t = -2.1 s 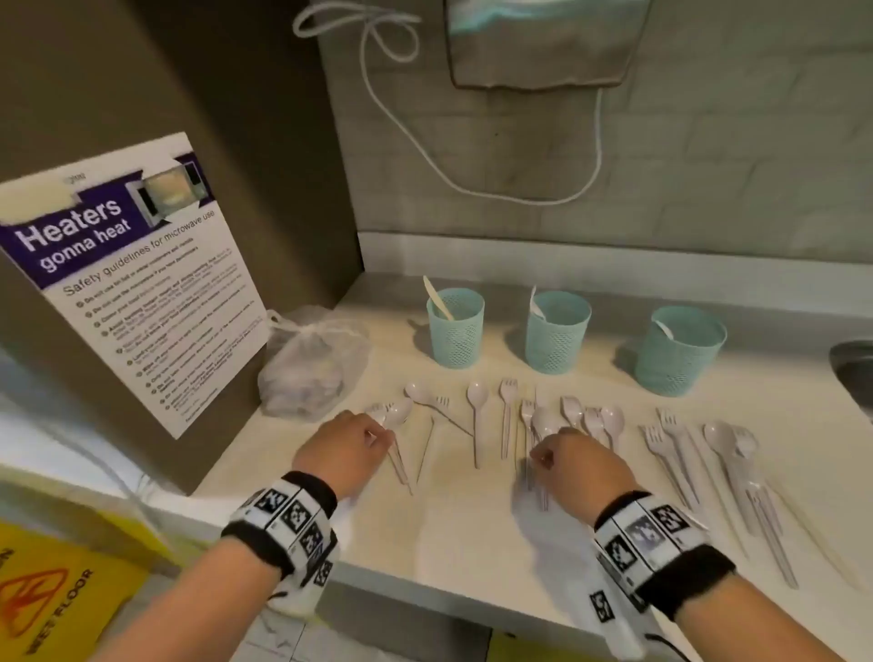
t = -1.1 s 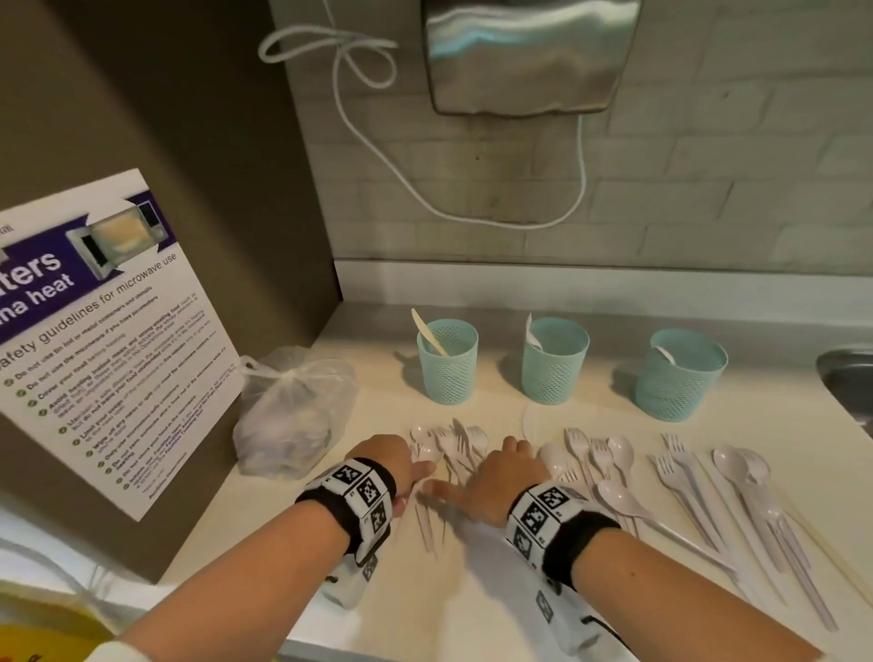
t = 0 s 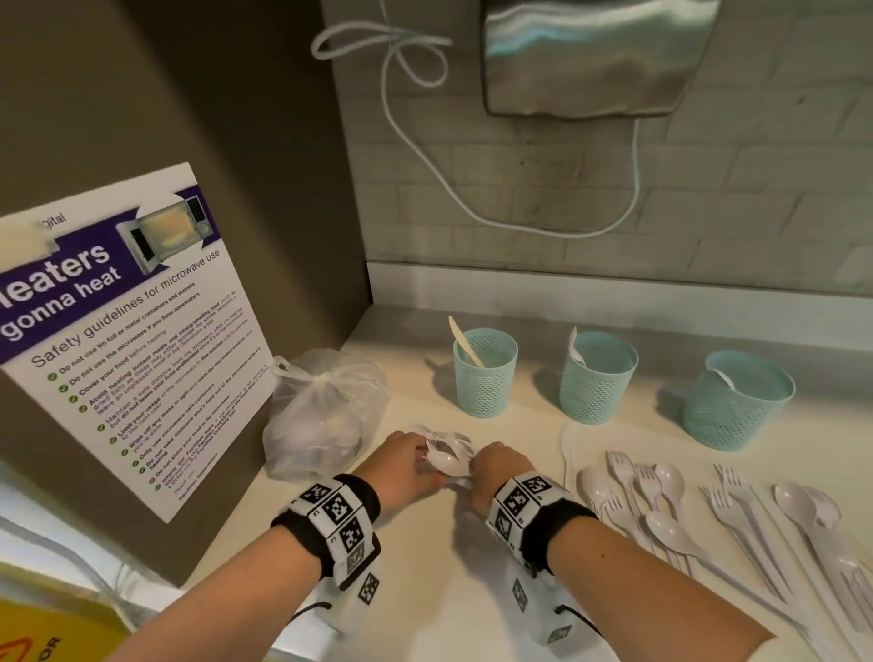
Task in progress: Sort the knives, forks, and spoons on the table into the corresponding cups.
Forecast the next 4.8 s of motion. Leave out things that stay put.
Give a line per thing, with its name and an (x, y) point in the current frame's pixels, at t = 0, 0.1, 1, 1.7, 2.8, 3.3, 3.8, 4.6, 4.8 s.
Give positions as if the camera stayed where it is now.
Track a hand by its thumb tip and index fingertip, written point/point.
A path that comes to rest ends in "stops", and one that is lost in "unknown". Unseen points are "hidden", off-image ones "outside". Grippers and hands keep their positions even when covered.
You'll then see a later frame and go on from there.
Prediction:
bunch of white plastic cutlery: (447, 456) (450, 456) (463, 385) (456, 389) (439, 367) (442, 369) (428, 361) (484, 366) (493, 355)
few white plastic forks: hidden hidden hidden hidden hidden hidden (483, 347) (555, 325) (620, 303)
left hand: (452, 483)/(445, 459) (454, 465)/(428, 442) (497, 411)/(493, 400) (477, 426)/(483, 407) (469, 379)/(470, 377) (470, 392)/(472, 364) (466, 382)/(472, 357) (514, 387)/(525, 373) (521, 368)/(533, 358)
right hand: (468, 494)/(483, 477) (473, 496)/(484, 487) (448, 437)/(451, 400) (475, 364)/(465, 362) (491, 307)/(489, 307) (471, 374)/(457, 348) (475, 353)/(464, 347) (537, 327)/(528, 336) (631, 279)/(623, 273)

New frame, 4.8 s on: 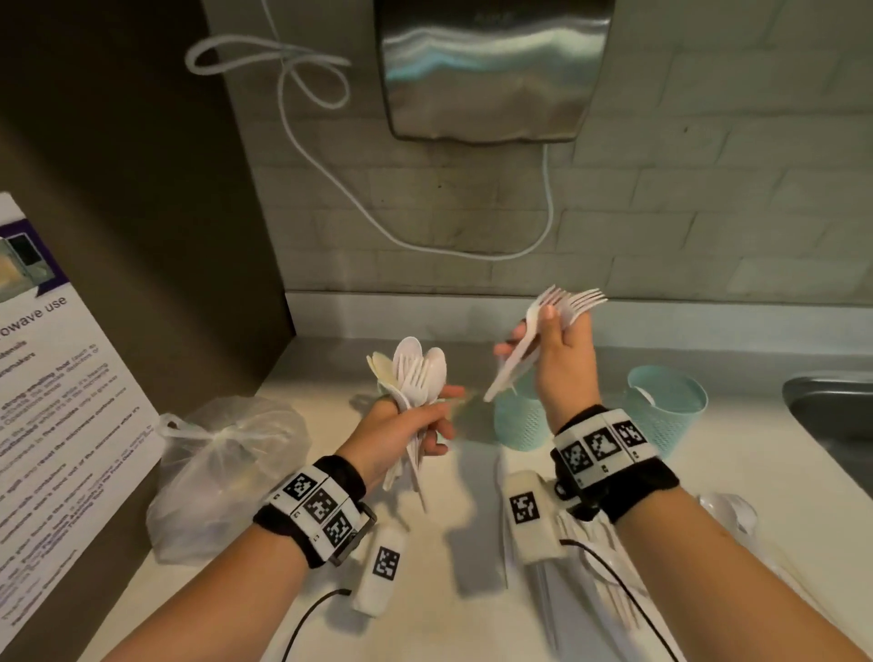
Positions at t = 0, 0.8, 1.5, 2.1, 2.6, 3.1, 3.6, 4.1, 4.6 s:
bunch of white plastic cutlery: (416, 393) (444, 370) (503, 368) (528, 361) (483, 345) (562, 332) (667, 353) (660, 382) (660, 382)
bunch of white plastic cutlery: (580, 580) (580, 580) (580, 580) (580, 580) (580, 580) (580, 580) (580, 580) (580, 580) (568, 547)
left hand: (446, 405)/(459, 393) (474, 382)/(482, 370) (549, 391)/(516, 359) (550, 355)/(534, 343) (513, 344)/(493, 329) (598, 333)/(585, 317) (660, 398)/(638, 377) (629, 432)/(624, 427) (532, 517)/(475, 497)
right hand: (549, 305)/(540, 299) (435, 394)/(457, 359) (512, 354)/(520, 351) (550, 327)/(548, 331) (542, 328)/(546, 321) (563, 377)/(554, 352) (659, 370)/(671, 374) (659, 440)/(661, 445) (644, 573)/(643, 563)

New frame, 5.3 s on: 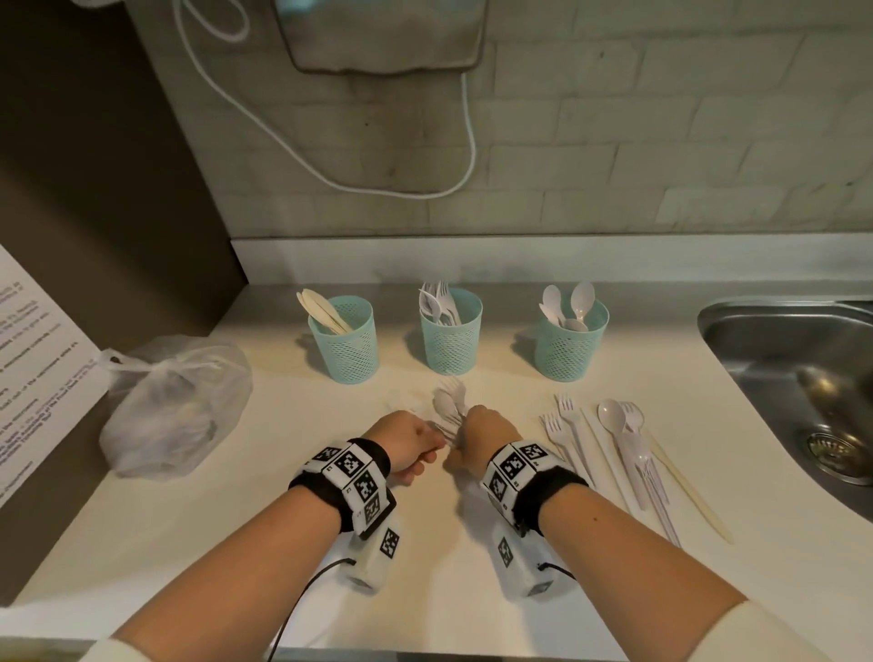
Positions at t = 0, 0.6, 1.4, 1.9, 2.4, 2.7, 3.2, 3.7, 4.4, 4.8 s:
bunch of white plastic cutlery: (447, 414) (411, 352) (441, 306) (451, 294) (447, 282) (444, 282) (409, 276) (423, 268) (387, 268) (392, 274)
few white plastic forks: hidden hidden hidden hidden (480, 249) (479, 248) (476, 251) (446, 242) (469, 236) (481, 210)
left hand: (437, 436)/(441, 451) (381, 340)/(378, 340) (347, 306)/(352, 261) (464, 350)/(456, 304) (463, 312)/(451, 283) (446, 293)/(451, 300) (428, 288)/(425, 286) (424, 292)/(433, 301) (395, 278)/(407, 284) (402, 285)/(405, 278)
right hand: (449, 461)/(469, 438) (408, 389)/(413, 365) (424, 311)/(420, 305) (432, 299)/(419, 300) (450, 263)/(441, 260) (458, 275)/(454, 289) (473, 244)/(447, 249) (420, 278)/(439, 253) (488, 237)/(486, 207) (474, 223)/(470, 229)

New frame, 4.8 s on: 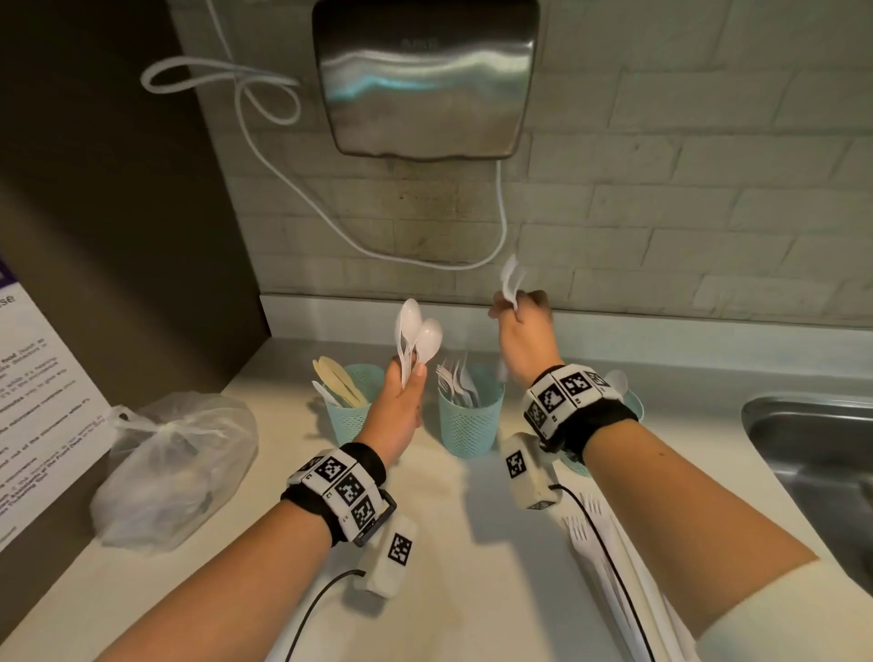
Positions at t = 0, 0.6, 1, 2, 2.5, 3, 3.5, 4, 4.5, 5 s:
bunch of white plastic cutlery: (413, 348) (431, 346) (531, 335) (616, 400) (616, 400) (616, 400) (616, 400) (616, 400) hidden hidden
bunch of white plastic cutlery: (617, 573) (617, 573) (617, 573) (617, 573) (695, 595) (673, 580) (592, 487) (529, 437) (491, 450) (373, 443)
few white plastic forks: (510, 293) (470, 381) hidden hidden hidden hidden hidden hidden hidden hidden
left hand: (422, 363)/(426, 354) (444, 371)/(452, 363) (539, 396)/(536, 361) (597, 491)/(573, 462) (614, 558)/(578, 539) (627, 530)/(577, 578) (578, 439)/(600, 448) (524, 424)/(544, 423) (500, 450)/(519, 437) (418, 434)/(433, 418)
right hand: (502, 305)/(496, 308) (460, 326)/(489, 313) (516, 347)/(519, 355) (671, 469)/(686, 471) (615, 615)/(670, 571) (607, 581)/(630, 575) (521, 509)/(531, 496) (525, 484)/(511, 438) (498, 377)/(494, 374) (440, 319)/(433, 330)

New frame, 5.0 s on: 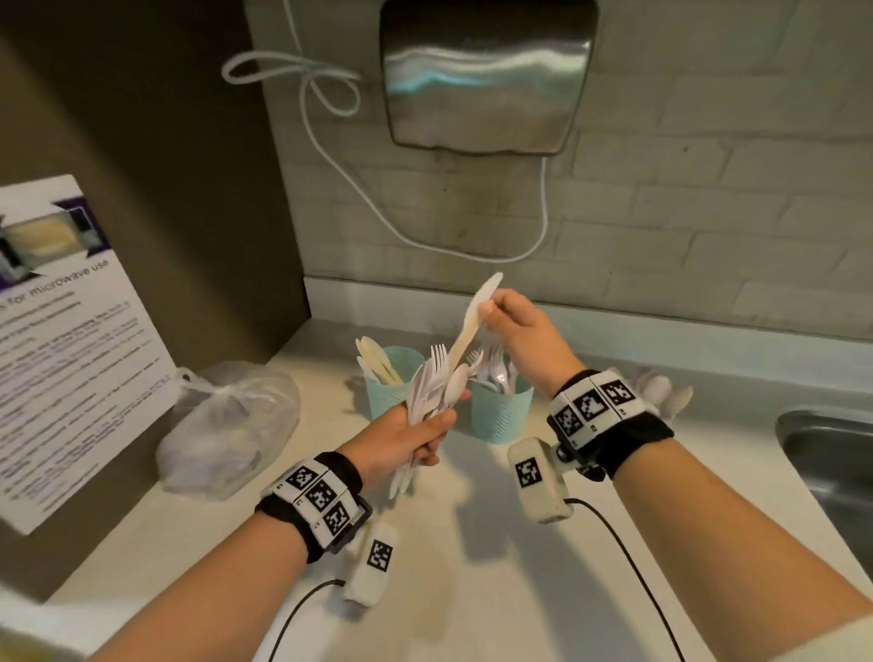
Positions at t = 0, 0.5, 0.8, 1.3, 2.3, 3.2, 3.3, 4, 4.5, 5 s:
bunch of white plastic cutlery: (430, 403) (332, 370) (343, 366) (352, 365) (327, 336) (321, 332) (311, 331) (326, 346) (359, 340) (379, 342)
cream plastic knife: (472, 318) (401, 340) hidden hidden hidden hidden hidden hidden hidden hidden
white plastic knife: hidden hidden hidden (396, 298) (379, 327) (366, 334) (386, 316) hidden hidden hidden
left hand: (454, 412)/(468, 398) (369, 385)/(369, 397) (380, 382)/(389, 387) (383, 387)/(393, 381) (362, 367)/(350, 348) (339, 349)/(342, 344) (328, 348)/(331, 344) (346, 362)/(342, 347) (368, 357)/(379, 354) (385, 364)/(400, 358)
right hand: (482, 305)/(475, 315) (407, 322)/(399, 330) (391, 308)/(377, 292) (419, 242)/(412, 249) (343, 332)/(350, 331) (394, 284)/(387, 280) (411, 262)/(404, 257) (374, 302)/(380, 299) (384, 333)/(391, 332) (375, 352)/(400, 306)

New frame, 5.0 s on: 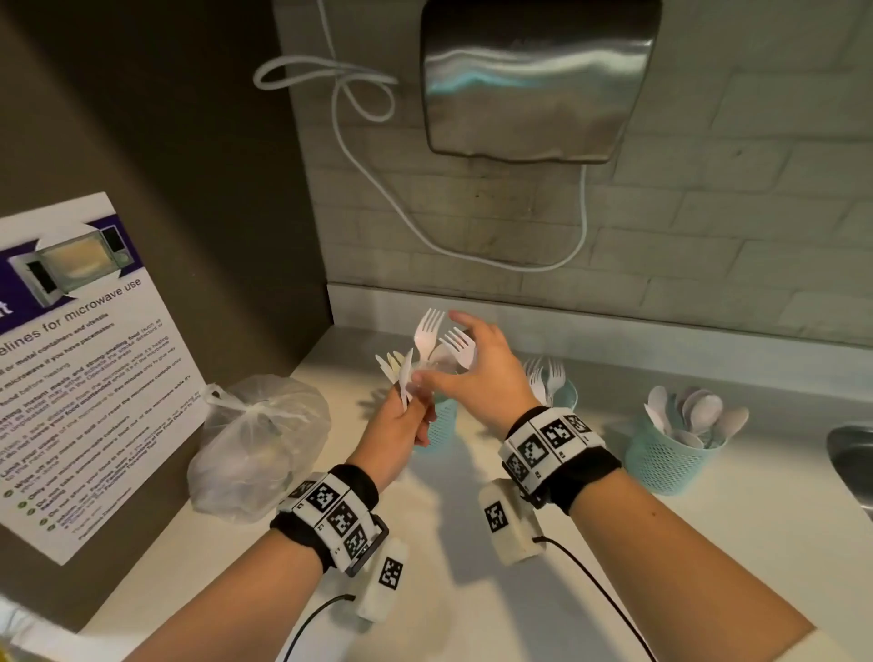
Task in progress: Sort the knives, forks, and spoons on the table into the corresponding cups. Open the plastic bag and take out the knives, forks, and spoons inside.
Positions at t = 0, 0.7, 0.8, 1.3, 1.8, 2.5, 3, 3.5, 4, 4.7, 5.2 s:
knotted translucent plastic bag: (258, 446) (258, 446) (258, 446) (258, 446) (258, 446) (258, 446) (258, 446) (258, 446) (275, 432) (302, 460) (404, 519)
bunch of white plastic cutlery: (423, 366) (457, 384) (466, 376) (484, 359) (496, 350) (714, 355) (726, 399) (682, 418) stops
few white plastic forks: (456, 347) (573, 291) (587, 302) (574, 365) (560, 369) hidden hidden hidden hidden hidden hidden
left hand: (424, 385)/(440, 378) (460, 396)/(466, 406) (469, 387)/(477, 385) (490, 372)/(495, 375) (491, 362)/(498, 365) (660, 351)/(666, 345) (685, 446)/(680, 441) (661, 445)/(664, 425) (280, 413)/(295, 398) (274, 452)/(282, 452) (380, 500)/(394, 495)
right hand: (418, 374)/(441, 324) (566, 272)/(575, 279) (579, 292)/(591, 292) (541, 359)/(565, 366) (570, 351)/(560, 341) (658, 368)/(659, 382) (701, 401)/(718, 411) (686, 412)/(677, 384) (366, 436)/(349, 432) (287, 464)/(287, 448) (407, 518)/(417, 520)

